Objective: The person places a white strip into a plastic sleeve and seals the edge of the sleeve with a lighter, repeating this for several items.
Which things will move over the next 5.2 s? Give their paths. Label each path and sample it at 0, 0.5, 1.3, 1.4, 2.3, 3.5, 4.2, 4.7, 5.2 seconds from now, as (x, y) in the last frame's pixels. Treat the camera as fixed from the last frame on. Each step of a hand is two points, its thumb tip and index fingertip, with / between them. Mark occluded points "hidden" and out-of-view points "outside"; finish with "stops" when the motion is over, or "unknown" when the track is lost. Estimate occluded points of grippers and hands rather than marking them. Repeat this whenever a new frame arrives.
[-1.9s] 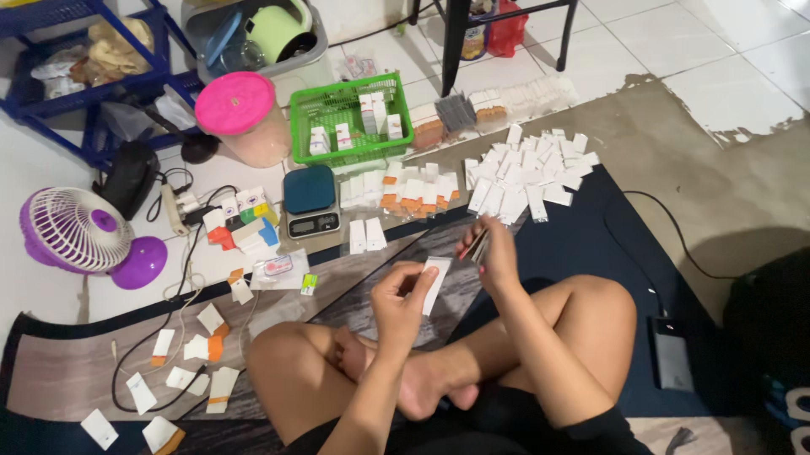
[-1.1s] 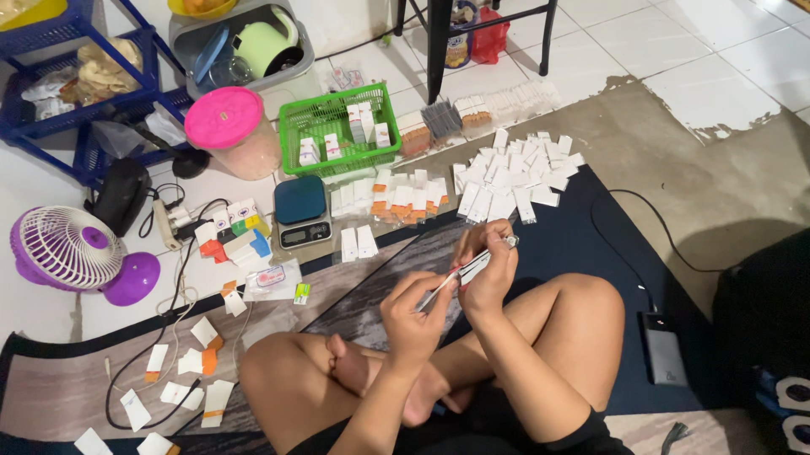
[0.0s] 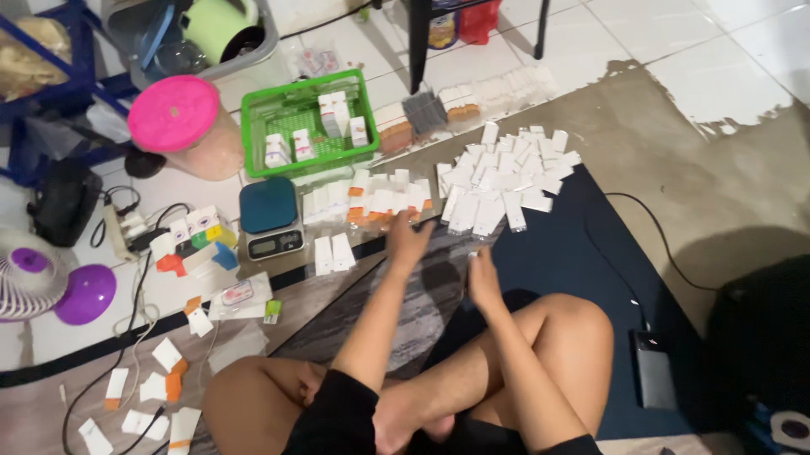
metal stapler with pink trim: (475, 268) (435, 320) (428, 333) stops
white strip in clear sleeve: (342, 252) (345, 250) (374, 285) (376, 289) (392, 314) (386, 315) (396, 292) (411, 296) (406, 340)
left hand: (434, 223)/(415, 211) (351, 254)/(341, 251) (405, 260)/(393, 257) (403, 262)/(393, 255) (388, 280)/(384, 270) (395, 283)/(371, 268) (390, 264)/(395, 271) (394, 264)/(393, 260) (420, 285)/(413, 278)
right hand: (470, 250)/(472, 240) (435, 317)/(436, 301) (407, 274)/(406, 262) (410, 273)/(409, 264) (428, 269)/(429, 264) (429, 291)/(431, 278) (424, 287)/(421, 281) (436, 290)/(432, 287) (417, 290)/(416, 265)

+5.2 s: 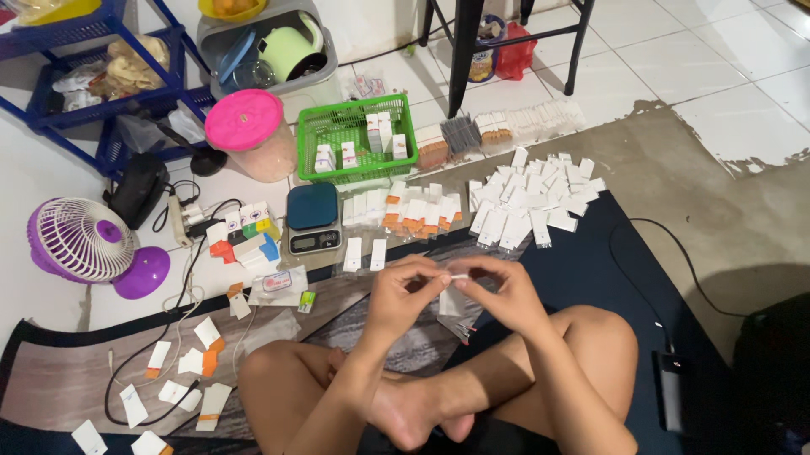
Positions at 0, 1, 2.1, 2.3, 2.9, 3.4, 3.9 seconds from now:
metal stapler with pink trim: (457, 329) (457, 329) (457, 329) (453, 327) (481, 270) (490, 287) (494, 281)
white strip in clear sleeve: (452, 293) (446, 294) (443, 296) (430, 297) (431, 286) (442, 302) (449, 307)
left hand: (453, 279)/(447, 272) (419, 263)/(422, 257) (446, 280)/(440, 275) (433, 282)/(428, 278) (431, 281)/(429, 279) (455, 295)/(455, 294) (468, 298)/(466, 295)
right hand: (450, 284)/(450, 261) (457, 270)/(468, 263) (463, 245)/(460, 253) (433, 294)/(441, 296) (500, 234)/(482, 257) (520, 254)/(503, 271) (523, 249)/(504, 269)

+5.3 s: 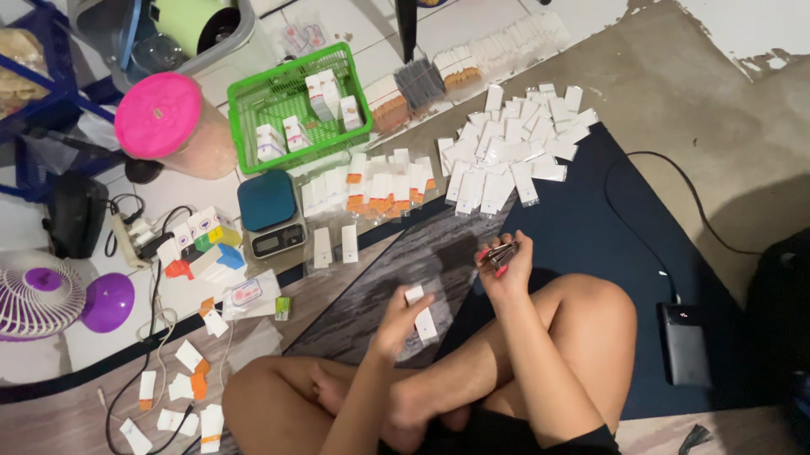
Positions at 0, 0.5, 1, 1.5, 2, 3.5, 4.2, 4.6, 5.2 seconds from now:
metal stapler with pink trim: (499, 255) (496, 256) (509, 256) (485, 260) (413, 292) (432, 302) stops
white strip in clear sleeve: (421, 313) (429, 335) (450, 244) (483, 215) stops
white strip in clear sleeve: (349, 244) (349, 244) (349, 244) (349, 244) (346, 249) (401, 264) (404, 266) (406, 269) (409, 272)
left hand: (433, 295)/(421, 293) (421, 311)/(423, 314) (451, 236)/(439, 218) (367, 250)/(351, 240) (354, 257)/(342, 255) (371, 258)/(370, 259) (379, 267)/(382, 270) (381, 267)/(384, 269) (377, 254)/(368, 242)
right hand: (518, 230)/(508, 242) (511, 231)/(504, 244) (529, 230)/(518, 242) (495, 230)/(489, 243) (413, 306)/(417, 285) (423, 253)/(424, 245) (422, 252)/(419, 245) (417, 257)/(418, 248) (420, 260)/(422, 253)

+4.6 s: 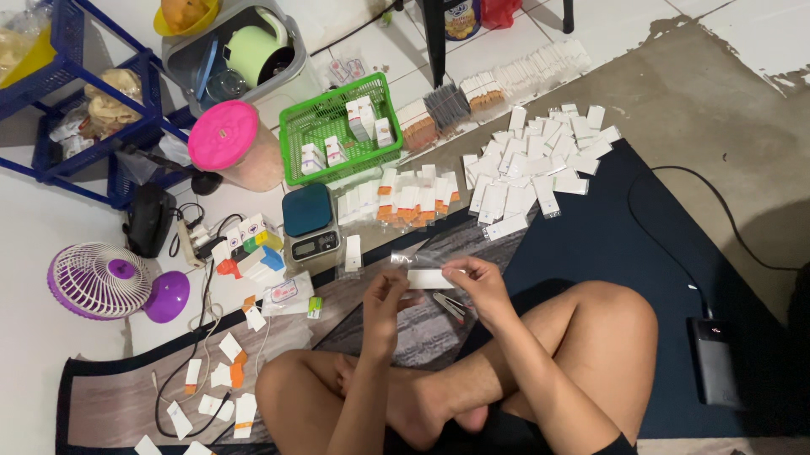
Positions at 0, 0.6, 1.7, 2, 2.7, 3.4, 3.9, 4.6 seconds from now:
white strip in clear sleeve: (429, 278) (432, 282) (437, 283) (437, 286) (438, 290) (430, 278) (423, 274) (443, 269)
left hand: (407, 278)/(410, 279) (403, 265)/(396, 254) (414, 284)/(413, 284) (427, 282)/(422, 277) (417, 284)/(420, 277) (423, 276)/(402, 245) (436, 276)/(432, 277) (390, 272)/(405, 267)
right hand: (442, 270)/(443, 262) (445, 274)/(447, 267) (446, 275)/(447, 266) (442, 274)/(444, 266) (462, 282)/(445, 275) (449, 285)/(444, 276) (439, 283)/(435, 281) (459, 278)/(455, 276)

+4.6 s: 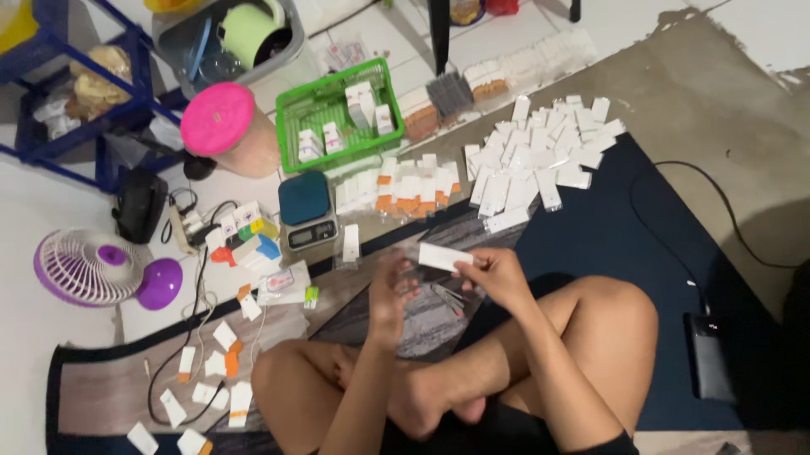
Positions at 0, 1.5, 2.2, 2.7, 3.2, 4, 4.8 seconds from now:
white strip in clear sleeve: (443, 258) (435, 252) (426, 250) (443, 289) (444, 295) (439, 284) (432, 284)
left hand: (388, 259)/(403, 255) (406, 248)/(410, 256) (403, 237)/(404, 237) (439, 272)/(439, 265) (435, 268)/(434, 267) (438, 267)/(437, 269) (432, 265)/(427, 263)
right hand: (458, 267)/(454, 265) (449, 265)/(447, 261) (438, 285)/(438, 249) (441, 273)/(440, 262) (447, 267)/(446, 262) (443, 261)/(451, 250) (439, 292)/(446, 282)

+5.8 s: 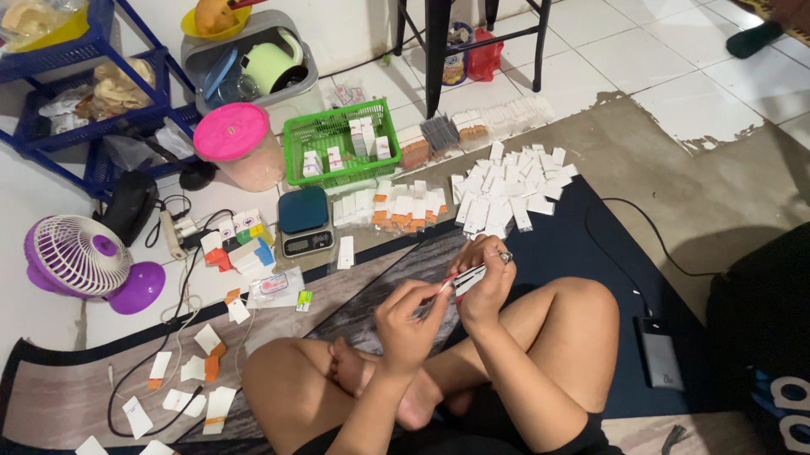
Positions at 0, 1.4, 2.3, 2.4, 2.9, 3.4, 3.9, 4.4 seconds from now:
metal stapler with pink trim: (476, 274) (473, 276) (447, 302) stops
white strip in clear sleeve: (434, 294) (479, 235) stops
white strip in clear sleeve: (346, 253) (346, 253) (333, 248) (345, 243) (398, 248) (416, 240) (420, 243) (424, 248)
left hand: (448, 288)/(446, 290) (396, 239)/(391, 236) (349, 257)/(337, 255) (366, 253)/(359, 250) (420, 250)/(411, 244) (393, 253)/(391, 253) (393, 259)/(395, 260) (399, 261)/(396, 263)
right hand: (489, 242)/(473, 267) (472, 260)/(473, 261) (442, 289)/(442, 281) (434, 281)/(431, 267) (416, 249)/(414, 243) (426, 248)/(424, 241) (427, 246)/(426, 244) (427, 251)/(428, 247)

